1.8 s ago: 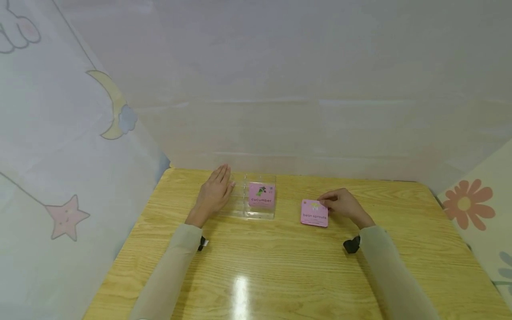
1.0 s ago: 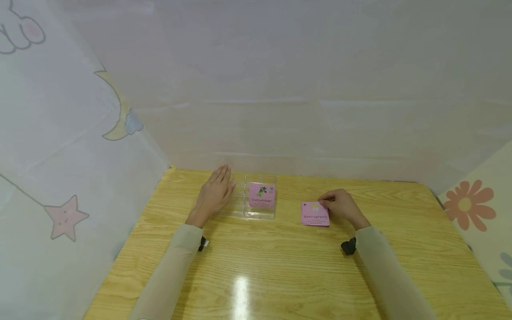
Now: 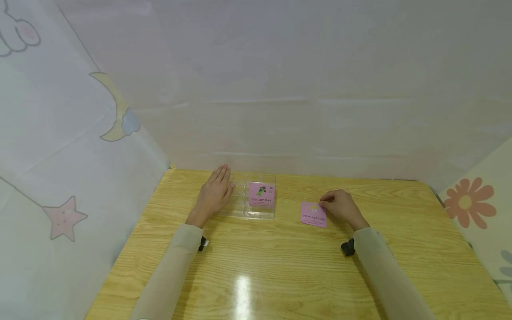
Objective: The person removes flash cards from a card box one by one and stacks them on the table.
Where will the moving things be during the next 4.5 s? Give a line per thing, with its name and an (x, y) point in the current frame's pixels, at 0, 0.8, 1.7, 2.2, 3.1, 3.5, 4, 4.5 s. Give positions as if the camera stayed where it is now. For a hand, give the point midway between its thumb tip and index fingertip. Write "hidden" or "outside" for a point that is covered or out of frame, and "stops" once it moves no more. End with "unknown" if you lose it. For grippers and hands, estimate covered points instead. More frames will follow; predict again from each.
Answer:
right hand: (326, 203) (324, 199) (317, 196) (309, 195) (295, 191) (288, 187) (281, 188) (278, 187)

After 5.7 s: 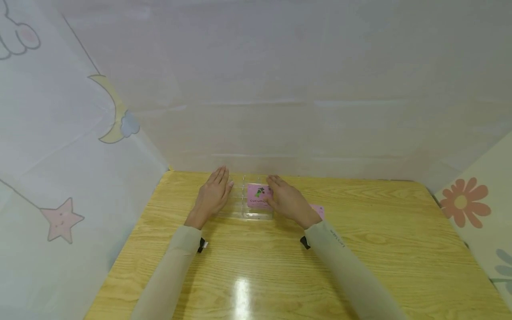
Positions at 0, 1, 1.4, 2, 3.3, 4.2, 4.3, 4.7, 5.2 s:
pink cucumber flash card: (258, 196) (258, 196) (258, 196) (257, 195) (264, 190) (273, 191) (275, 193) (284, 202) (295, 208)
right hand: (271, 190) (266, 189) (266, 190) (266, 190) (276, 184) (290, 183) (291, 184) (298, 191) (307, 197)

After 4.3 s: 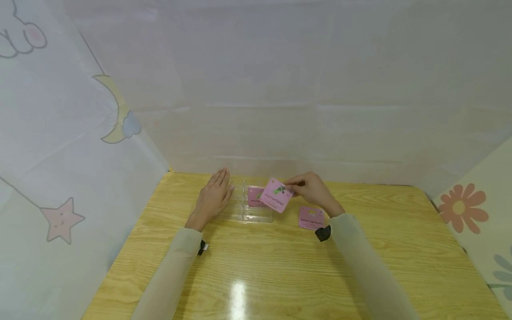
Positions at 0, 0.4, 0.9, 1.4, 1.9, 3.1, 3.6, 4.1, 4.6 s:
pink cucumber flash card: (276, 196) (285, 204) (297, 211) (306, 213) (314, 215) (314, 216) (317, 216) stops
right hand: (292, 187) (299, 194) (308, 200) (318, 202) (325, 204) (322, 207) (321, 207) (321, 201) (316, 197)

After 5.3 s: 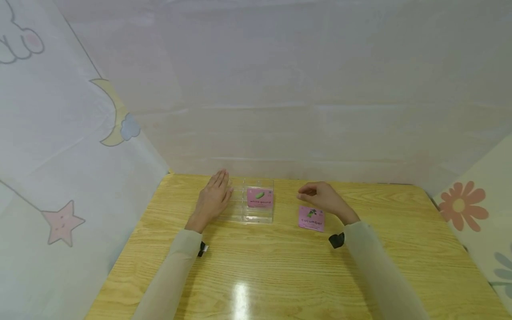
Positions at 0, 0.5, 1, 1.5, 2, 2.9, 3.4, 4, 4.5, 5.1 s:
right hand: (304, 195) (292, 194) (281, 192) (274, 192) (270, 191) stops

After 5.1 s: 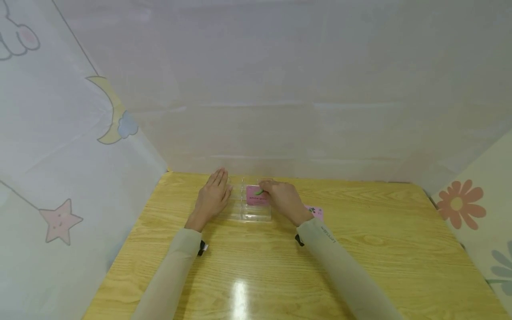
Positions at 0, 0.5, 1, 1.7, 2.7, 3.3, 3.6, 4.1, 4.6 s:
pink white gourd flash card: (258, 196) (258, 192) (268, 186) (295, 211) (309, 216) (309, 217) stops
right hand: (265, 191) (269, 186) (281, 180) (305, 200) (320, 205) (318, 206) (318, 206) (315, 201) (307, 197)

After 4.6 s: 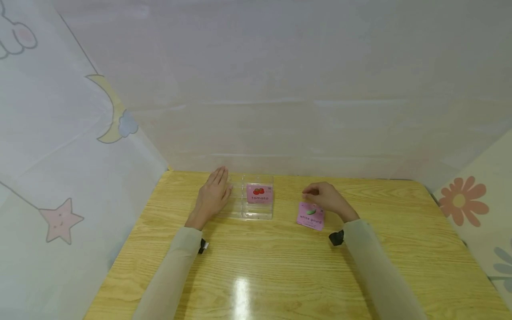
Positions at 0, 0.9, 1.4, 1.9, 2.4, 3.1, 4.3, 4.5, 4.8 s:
right hand: (308, 195) (286, 192) (279, 187) (271, 192) (268, 192) (266, 189) stops

